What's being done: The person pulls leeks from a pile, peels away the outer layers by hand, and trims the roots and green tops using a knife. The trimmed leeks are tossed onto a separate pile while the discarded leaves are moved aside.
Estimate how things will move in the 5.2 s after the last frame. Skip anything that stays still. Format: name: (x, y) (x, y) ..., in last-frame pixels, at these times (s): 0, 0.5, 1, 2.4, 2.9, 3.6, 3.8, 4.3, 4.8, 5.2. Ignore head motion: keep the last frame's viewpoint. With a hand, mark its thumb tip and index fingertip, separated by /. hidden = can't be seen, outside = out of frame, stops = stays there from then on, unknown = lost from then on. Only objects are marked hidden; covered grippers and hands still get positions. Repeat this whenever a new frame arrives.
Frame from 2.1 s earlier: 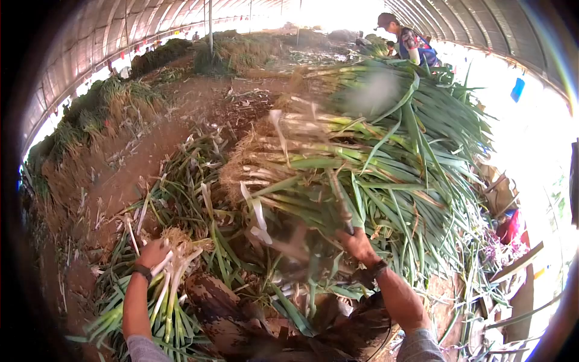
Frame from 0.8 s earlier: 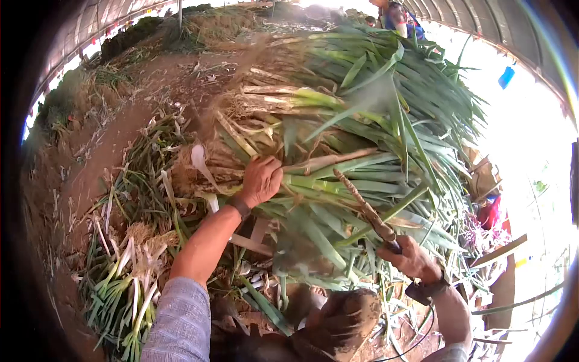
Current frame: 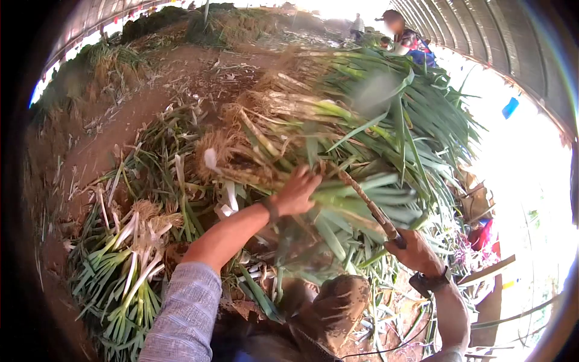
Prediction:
long dirty knife with dark handle: (371, 206) (338, 243) (306, 253) (291, 238) (293, 241) (298, 232) (299, 232) (307, 233) (302, 222) (304, 219)
leek with white stalk and roots: (312, 192) (276, 228) (261, 228) (255, 203) (259, 203) (259, 201) (260, 208) (281, 213) (273, 197) (282, 205)
left hand: (314, 199)/(317, 176) (269, 226)/(282, 216) (249, 225)/(246, 220) (251, 194)/(254, 194) (253, 192)/(258, 194) (258, 178)/(259, 184) (261, 183)/(264, 187) (277, 199)/(275, 199) (268, 177)/(274, 184) (278, 194)/(278, 206)
right hand: (387, 242)/(398, 243) (358, 266)/(366, 263) (322, 266)/(330, 259) (304, 252)/(310, 244) (306, 255)/(311, 247) (314, 251)/(320, 248) (317, 255)/(321, 251) (314, 252)/(320, 251) (313, 240)/(317, 237) (313, 237)/(317, 235)

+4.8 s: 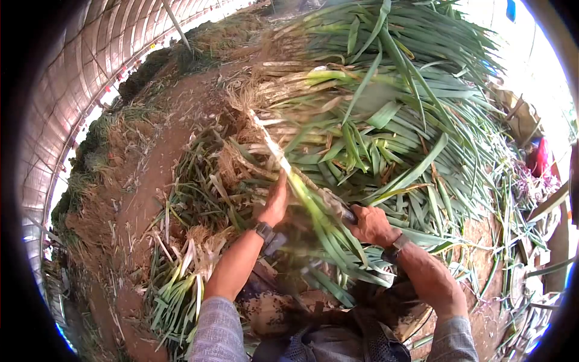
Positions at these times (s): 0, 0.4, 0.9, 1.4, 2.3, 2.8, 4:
long dirty knife with dark handle: (330, 201) (331, 197) (333, 200) (320, 201) (320, 198) (317, 176) (324, 234)
leek with white stalk and roots: (297, 184) (311, 188) (307, 191) (296, 195) (283, 194) (295, 193) (246, 205)
left hand: (282, 167)/(295, 170) (302, 179)/(309, 190) (288, 157)/(294, 165) (286, 164)/(292, 174) (258, 157)/(266, 157) (282, 164)/(288, 162) (212, 161)/(226, 173)
right hand: (346, 217)/(352, 212) (344, 214)/(351, 210) (345, 215)/(353, 210) (341, 219)/(344, 206) (337, 218)/(344, 208) (327, 202)/(339, 197) (342, 242)/(345, 227)

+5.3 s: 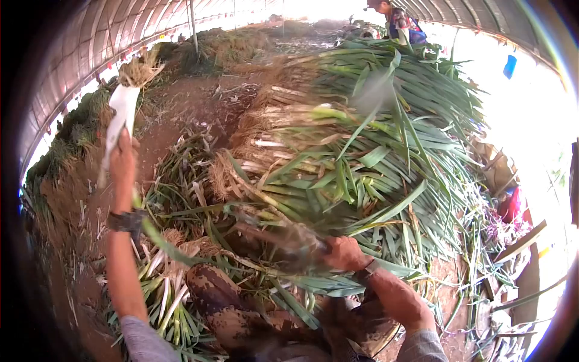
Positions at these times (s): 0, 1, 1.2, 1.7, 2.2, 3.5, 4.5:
long dirty knife with dark handle: (297, 237) (320, 251) (322, 246) (337, 243) (329, 251) (283, 226) (280, 233)
leek with white stalk and roots: (131, 186) (170, 304) stops
thick leek with bushy roots: (267, 270) (289, 272) (291, 253) (281, 214) (268, 224) stops
left hand: (126, 129)/(137, 146) (283, 239)/(283, 238) (271, 216)/(266, 212) (265, 196)/(268, 196) (255, 201)/(244, 205) (279, 231)/(288, 226) (285, 232)/(295, 233)
right hand: (319, 251)/(328, 245) (339, 265)/(346, 259) (343, 261)/(349, 257) (348, 259)/(354, 254) (340, 265)/(346, 259) (293, 238)/(302, 233) (292, 243)/(298, 237)

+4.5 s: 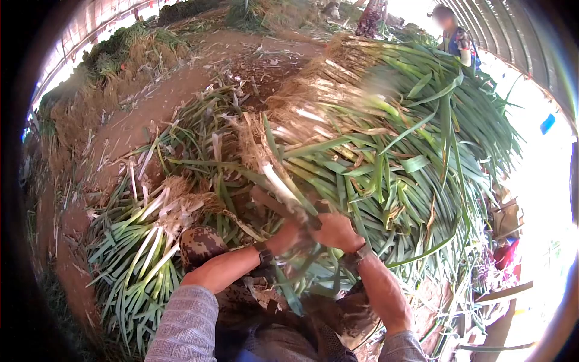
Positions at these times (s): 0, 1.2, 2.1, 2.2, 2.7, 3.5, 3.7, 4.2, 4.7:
long dirty knife with dark handle: (301, 213) (343, 227) (333, 233) (329, 239) (336, 225) (337, 225) (324, 232) (334, 225) (332, 224)
thick leek with bushy roots: (289, 201) (291, 206) (285, 196) (284, 199) (285, 192) (283, 198) (282, 193) (296, 190) (293, 188)
left hand: (305, 212)/(313, 215) (291, 206)/(284, 191) (289, 194)/(284, 191) (287, 193)/(280, 187) (283, 174)/(280, 173) (279, 181)/(287, 182) (272, 173)/(282, 177) (294, 186)/(286, 189) (293, 183)/(292, 180)
right hand: (312, 227)/(318, 221) (343, 248)/(351, 244) (342, 248)/(349, 242) (339, 253)/(345, 246) (339, 244)/(344, 239) (342, 245)/(343, 233) (337, 245)/(342, 239) (337, 239)/(344, 236) (336, 237)/(343, 230)

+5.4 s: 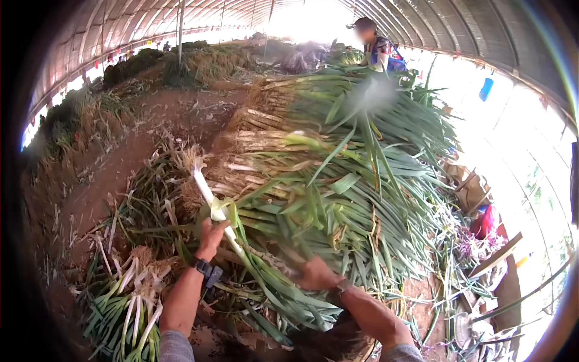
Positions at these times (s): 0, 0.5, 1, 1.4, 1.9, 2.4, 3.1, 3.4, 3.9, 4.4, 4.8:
long dirty knife with dark handle: (279, 263) (268, 259) (261, 255) (268, 237) (264, 235) (261, 235) (259, 243) (257, 250) (261, 247) (259, 245) (272, 259)
thick leek with bushy roots: (230, 235) (222, 226) (228, 226) (221, 220) (224, 225) (229, 225) (232, 240) (233, 250) (232, 255) (231, 264) (205, 257)
left hand: (228, 219)/(226, 216) (209, 208)/(219, 208) (219, 209)/(224, 211) (215, 206)/(222, 203) (213, 207)/(229, 208) (218, 206)/(229, 204) (234, 215)/(232, 216) (235, 219)/(231, 222) (236, 229)/(229, 236) (235, 239)/(233, 246) (194, 222)/(196, 228)
right hand: (291, 274)/(293, 264) (285, 273)/(289, 264) (273, 267)/(277, 259) (283, 262)/(287, 253) (274, 255)/(277, 243) (274, 254)/(277, 245) (272, 260)/(275, 246) (269, 262)/(270, 248) (275, 264)/(279, 255) (264, 263)/(270, 255) (281, 267)/(286, 255)

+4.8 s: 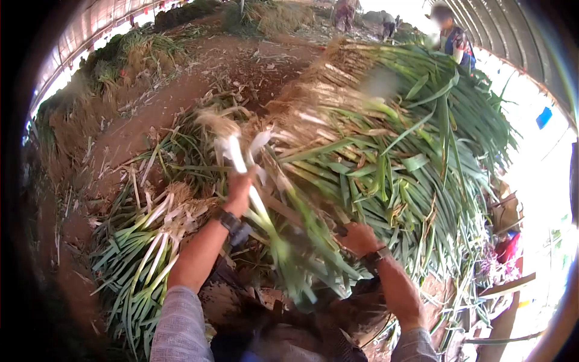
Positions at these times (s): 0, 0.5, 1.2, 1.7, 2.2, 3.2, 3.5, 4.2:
long dirty knife with dark handle: (327, 220) (328, 224) (310, 201) (301, 194) (306, 199) (317, 226) (315, 226) (300, 221)
thick leek with bushy roots: (257, 205) (123, 147) (142, 255) stops
slender leek with roots: (297, 201) (297, 201) (297, 203) (294, 203) (289, 205) (267, 193) (266, 189) (262, 186)
left hand: (253, 165)/(253, 172) (150, 98)/(143, 95) (273, 184)/(272, 188) (277, 172)/(276, 174) (283, 187)/(283, 188) (260, 149)/(256, 153) (256, 145)/(254, 153) (251, 145)/(249, 155)
right hand: (335, 230)/(342, 219) (337, 235)/(346, 231) (316, 215)/(326, 211) (312, 209)/(319, 205) (314, 212)/(320, 202) (334, 238)/(337, 230) (332, 241)/(337, 232) (316, 233)/(319, 222)

